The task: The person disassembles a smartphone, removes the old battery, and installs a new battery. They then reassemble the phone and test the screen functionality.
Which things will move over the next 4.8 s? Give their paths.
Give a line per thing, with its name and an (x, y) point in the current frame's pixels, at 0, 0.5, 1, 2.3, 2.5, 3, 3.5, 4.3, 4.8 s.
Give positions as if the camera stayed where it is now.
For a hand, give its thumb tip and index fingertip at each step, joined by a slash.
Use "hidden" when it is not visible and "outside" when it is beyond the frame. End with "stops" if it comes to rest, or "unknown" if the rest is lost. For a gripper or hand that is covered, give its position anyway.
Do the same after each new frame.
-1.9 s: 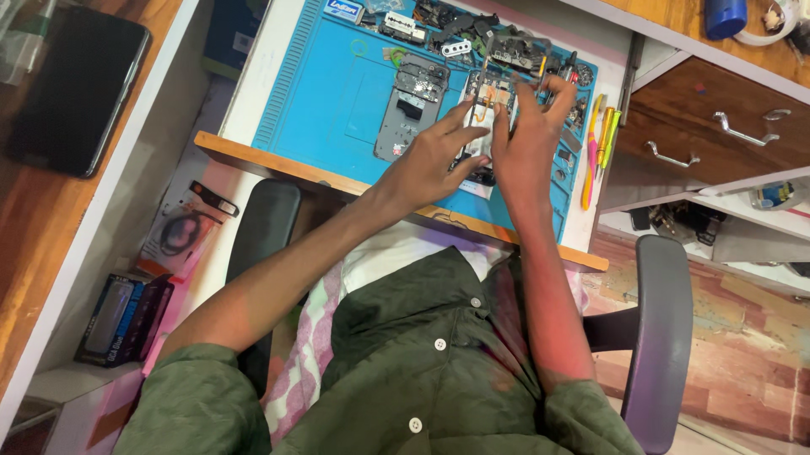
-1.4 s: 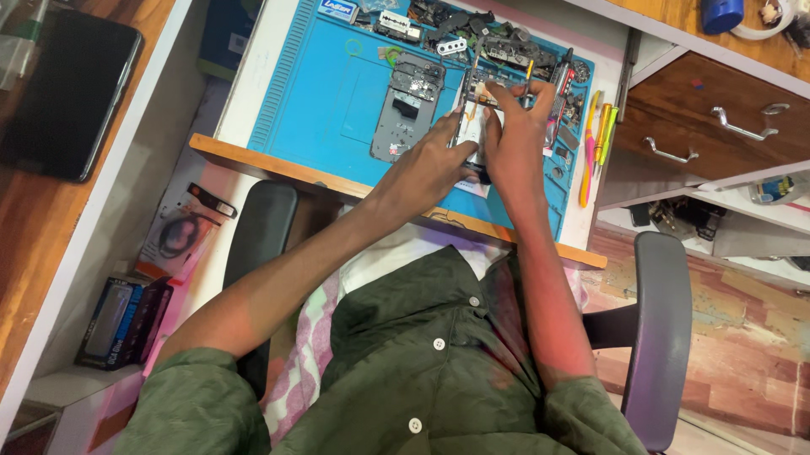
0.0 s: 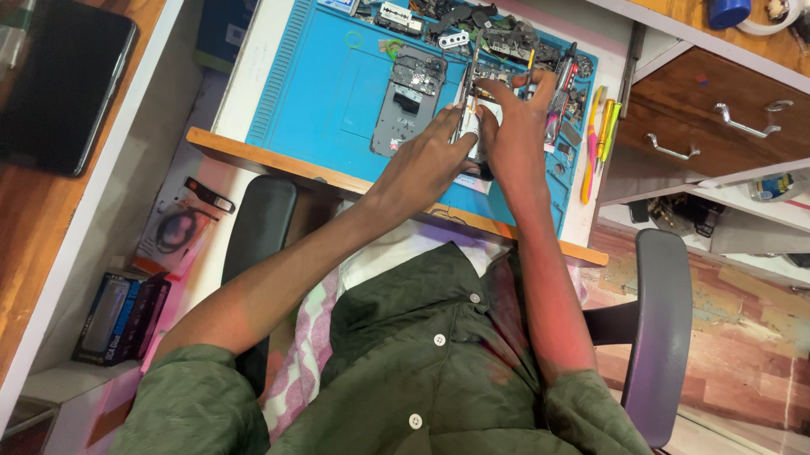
opened smartphone body: (480, 123) (479, 124) (479, 124) (494, 116) (493, 117) (507, 125) (491, 139) (497, 143) (493, 147)
thin dark blue phone frame: (491, 104) (490, 105) (485, 105) (485, 103) (483, 103) (496, 111) (496, 122) (494, 121) (489, 125)
left hand: (474, 167)/(467, 144) (473, 166)/(462, 144) (475, 177)/(468, 142) (475, 179)/(469, 146) (473, 182)/(473, 151) (470, 184)/(474, 150) (466, 185)/(472, 155) (454, 191)/(477, 160) (457, 210)/(460, 192)
right hand: (482, 111)/(483, 81) (481, 110)/(480, 87) (494, 116)/(474, 92) (496, 116)/(483, 93) (500, 122)/(491, 96) (507, 117)/(504, 94) (503, 116)/(503, 91) (496, 112)/(513, 83) (498, 119)/(505, 86)

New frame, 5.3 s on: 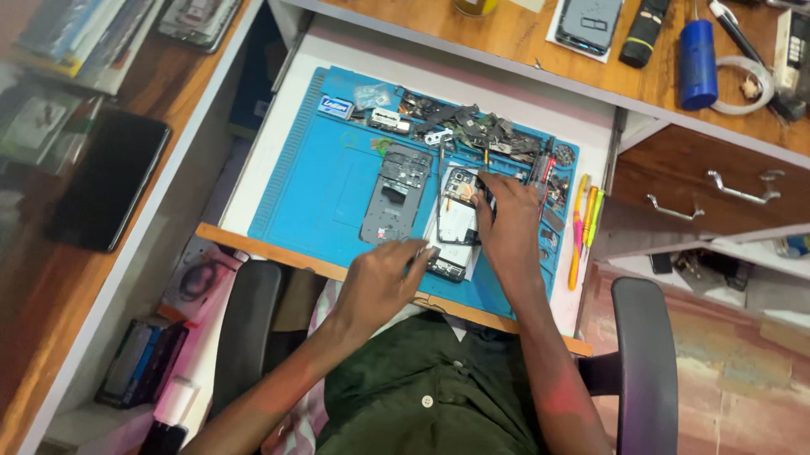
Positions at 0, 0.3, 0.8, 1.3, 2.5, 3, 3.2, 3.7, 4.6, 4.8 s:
thin dark blue phone frame: (458, 206) (451, 201) (460, 188) (456, 188) (450, 182) stops
black motherboard cover plate: (404, 169) (404, 169) (404, 169) (404, 169) (503, 123) (541, 138) (522, 155) (475, 177) (471, 178) (467, 175)
left hand: (428, 257)/(422, 244) (439, 206)/(426, 179) (478, 240)/(444, 160) (468, 225)/(438, 156) (467, 217)/(421, 148) (468, 217)/(430, 152) (468, 217)/(434, 156) (469, 214)/(435, 153) (468, 217)/(437, 159) (469, 217)/(438, 160)
right hand: (480, 195)/(481, 171) (472, 207)/(474, 183) (479, 188)/(506, 157) (460, 158)/(461, 144) (542, 108)/(535, 113) (575, 100)/(565, 120) (537, 107)/(523, 141) (488, 168)/(494, 157) (475, 174)/(483, 163) (472, 186)/(476, 162)

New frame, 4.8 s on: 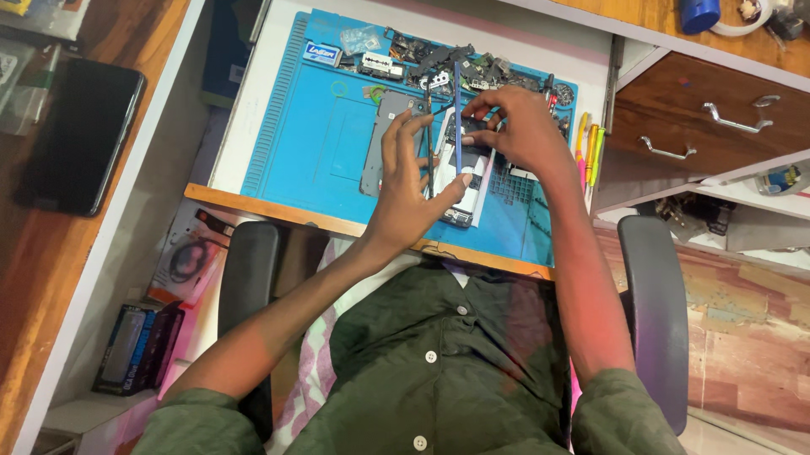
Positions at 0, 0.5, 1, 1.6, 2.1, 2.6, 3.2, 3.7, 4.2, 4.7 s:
thin dark blue phone frame: (445, 136) (448, 137) (449, 138) (449, 138) (454, 144) (451, 148) (454, 144) (457, 146) (464, 152) (464, 163)
black motherboard cover plate: (472, 131) (465, 132) (458, 133) (451, 132) (456, 130) (455, 130) (456, 130) (462, 131) (470, 130) (470, 129)
left hand: (467, 179)/(427, 113) (468, 180)/(431, 117) (469, 182)/(431, 117) (471, 184)/(431, 117) (471, 189)/(438, 120) (468, 189)/(435, 118) (466, 188)/(433, 120) (470, 191)/(439, 123) (478, 200)/(463, 142) (479, 220)/(463, 176)
right hand: (465, 141)/(468, 112) (470, 137)/(466, 117) (459, 132)/(465, 114) (458, 132)/(463, 111) (466, 114)/(467, 97) (454, 118)/(462, 104) (473, 128)/(470, 103) (495, 126)/(491, 114) (521, 79)/(512, 84) (491, 123)/(488, 107)

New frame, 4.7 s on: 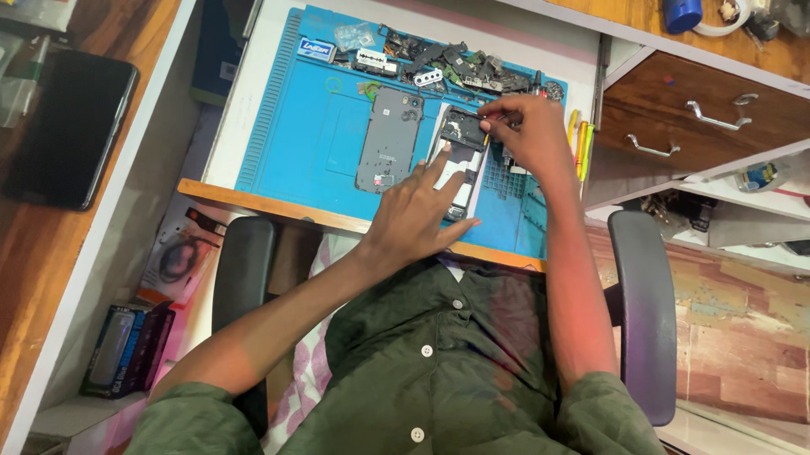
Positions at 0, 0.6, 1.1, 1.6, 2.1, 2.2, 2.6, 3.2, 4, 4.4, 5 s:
opened smartphone body: (458, 163) (457, 163) (462, 163) (471, 168) (460, 185) (459, 186) (466, 191) (458, 188) (460, 181) (456, 169) (457, 164)
thin dark blue phone frame: (458, 163) (457, 163) (462, 163) (472, 168) (461, 185) (460, 186) (466, 191) (458, 188) (461, 181) (456, 169) (457, 164)
black motherboard cover plate: (464, 129) (461, 129) (467, 125) (483, 132) (472, 168) (472, 172) (475, 181) (466, 173) (473, 159) (466, 141) (466, 132)
white screen protector packet: (461, 163) (461, 163) (463, 163) (477, 154) (467, 172) (468, 175) (473, 179) (464, 177) (466, 169) (463, 157) (460, 153)
left hand: (474, 219)/(458, 176) (451, 222)/(456, 177) (446, 221)/(458, 154) (462, 186)/(462, 141) (444, 161)/(450, 141) (445, 163)/(448, 144) (446, 174)/(447, 159) (439, 155)/(445, 145) (444, 160)/(452, 140) (437, 160)/(446, 134) (433, 168)/(441, 130)
right hand: (485, 123)/(482, 107) (480, 119)/(479, 108) (484, 105)/(485, 104) (512, 130)/(510, 110) (501, 177)/(503, 152) (504, 177)/(506, 155) (503, 181)/(508, 162) (503, 180)/(492, 188) (499, 162)/(487, 167) (487, 167)/(475, 161) (476, 172)/(468, 165)

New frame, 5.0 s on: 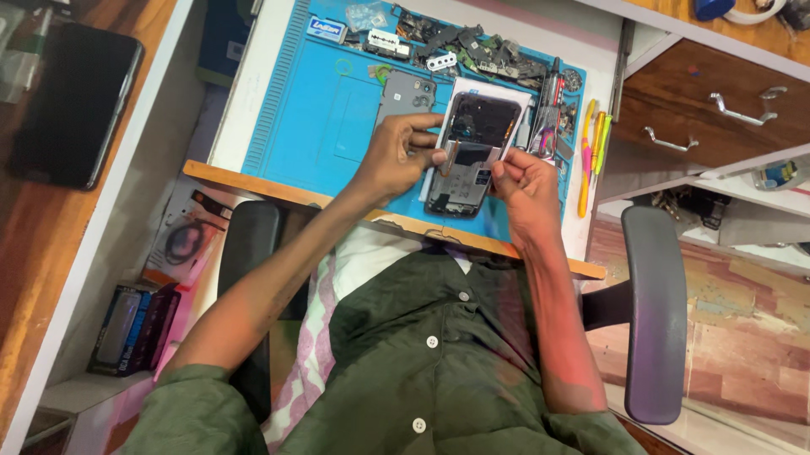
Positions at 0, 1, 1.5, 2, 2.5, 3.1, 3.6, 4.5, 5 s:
opened smartphone body: (471, 154) (549, 156) (507, 177) (503, 162) (501, 172) (511, 184) (501, 178) (499, 156) (494, 156)
thin dark blue phone frame: (471, 154) (549, 156) (507, 177) (503, 162) (501, 172) (511, 184) (501, 178) (499, 156) (494, 156)
black motherboard cover plate: (482, 121) (512, 191) (498, 200) (491, 193) (486, 195) (484, 197) (483, 198) (479, 190) (477, 198)
white screen protector packet: (475, 143) (523, 135) (499, 149) (505, 139) (507, 149) (517, 170) (509, 154) (492, 142) (489, 143)
left hand: (446, 157)/(455, 118) (471, 150)/(456, 77) (486, 164)/(492, 141) (471, 149)/(480, 122) (479, 158)/(486, 137) (492, 173)/(498, 165) (478, 162)/(486, 148) (472, 160)/(481, 125) (473, 159)/(484, 133)
right hand: (490, 163)/(482, 156) (574, 117)/(587, 116) (502, 161)/(527, 133) (538, 146)/(548, 114) (556, 161)/(538, 136) (553, 178)/(544, 173) (549, 172)/(535, 152) (520, 172)/(516, 149) (520, 162)/(520, 142)

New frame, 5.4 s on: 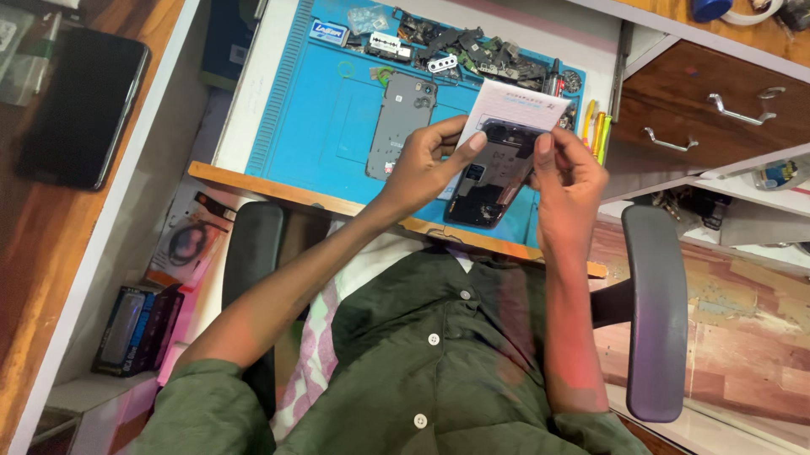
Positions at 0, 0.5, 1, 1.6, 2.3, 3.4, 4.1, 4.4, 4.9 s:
opened smartphone body: (495, 173) (496, 183) (503, 182) (497, 174) (491, 161) (498, 153) (506, 146) (503, 148) (564, 151)
thin dark blue phone frame: (495, 173) (496, 183) (503, 182) (497, 174) (491, 161) (498, 153) (506, 146) (503, 148) (564, 151)
black motherboard cover plate: (478, 206) (479, 212) (484, 211) (480, 210) (487, 206) (494, 204) (511, 197) (506, 194) hidden
white screen protector packet: (499, 142) (503, 149) (509, 152) (500, 145) (483, 147) (489, 141) (499, 141) (493, 143) (478, 137)
left hand: (481, 142)/(491, 131) (490, 149)/(491, 142) (492, 152)/(495, 150) (481, 168)/(488, 148) (475, 167)/(480, 138) (464, 147)/(479, 133) (471, 154)/(494, 144) (470, 154)/(489, 142) (463, 140)/(455, 100)
right hand: (543, 142)/(534, 132) (520, 149)/(525, 138) (557, 156)/(540, 146) (527, 167)/(516, 169) (516, 172)/(506, 153) (488, 185)/(517, 144) (477, 174)/(547, 130) (467, 180)/(540, 123) (537, 174)/(566, 129)

